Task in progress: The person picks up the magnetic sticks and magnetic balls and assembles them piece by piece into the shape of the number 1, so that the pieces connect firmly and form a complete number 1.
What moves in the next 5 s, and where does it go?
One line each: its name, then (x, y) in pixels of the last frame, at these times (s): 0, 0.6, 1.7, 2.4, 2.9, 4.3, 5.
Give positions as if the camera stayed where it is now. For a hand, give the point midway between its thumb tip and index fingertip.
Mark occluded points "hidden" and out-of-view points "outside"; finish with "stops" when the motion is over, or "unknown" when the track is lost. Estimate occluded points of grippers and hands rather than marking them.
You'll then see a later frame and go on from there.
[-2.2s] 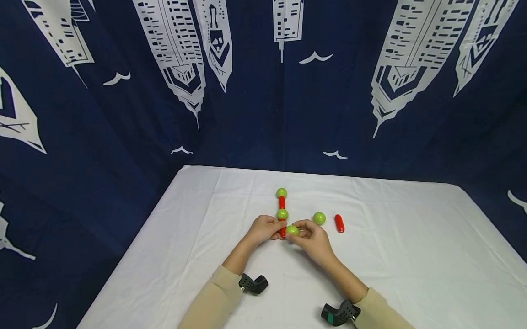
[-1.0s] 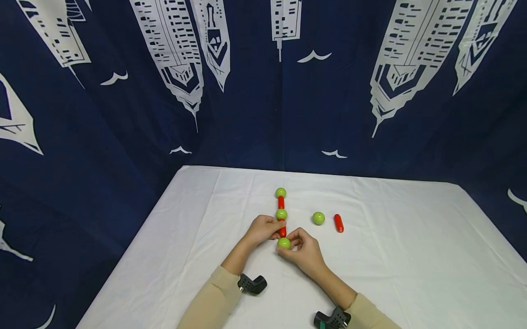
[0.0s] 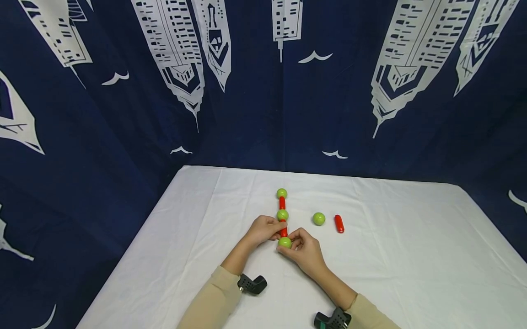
green magnetic ball: (285, 242) (290, 238) (290, 235) (287, 231) stops
left hand: (290, 228) (293, 238) (295, 236) (293, 230) stops
right hand: (289, 245) (293, 239) (293, 236) (294, 234) (302, 234) (349, 215) (344, 220)

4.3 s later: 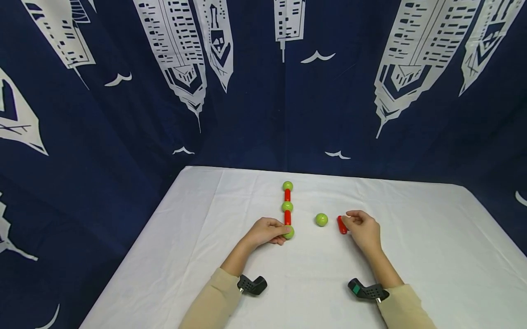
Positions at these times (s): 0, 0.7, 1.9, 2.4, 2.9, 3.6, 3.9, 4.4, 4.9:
red magnetic stick: (342, 225) (342, 223) (339, 217) (324, 222) (310, 234) (294, 246) (292, 248) stops
right hand: (351, 216) (347, 221) (347, 212) (331, 217) (317, 229) (299, 241) (297, 244) (297, 245) (294, 248)

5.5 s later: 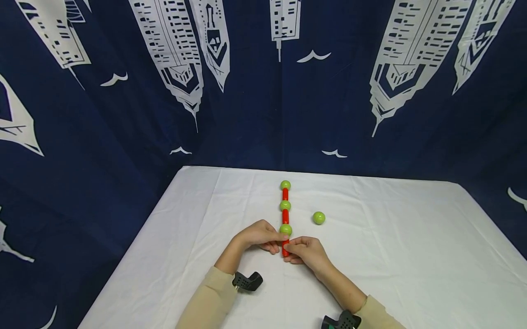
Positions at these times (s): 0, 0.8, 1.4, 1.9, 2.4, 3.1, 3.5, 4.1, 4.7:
green magnetic ball: (319, 218) (319, 218) (319, 218) (319, 218) (318, 218) (320, 216) (317, 216) (310, 228) (300, 239)
right hand: (292, 246) (294, 244) (307, 228) (328, 209) (324, 216) (325, 216) (323, 216) (315, 229) (305, 240)

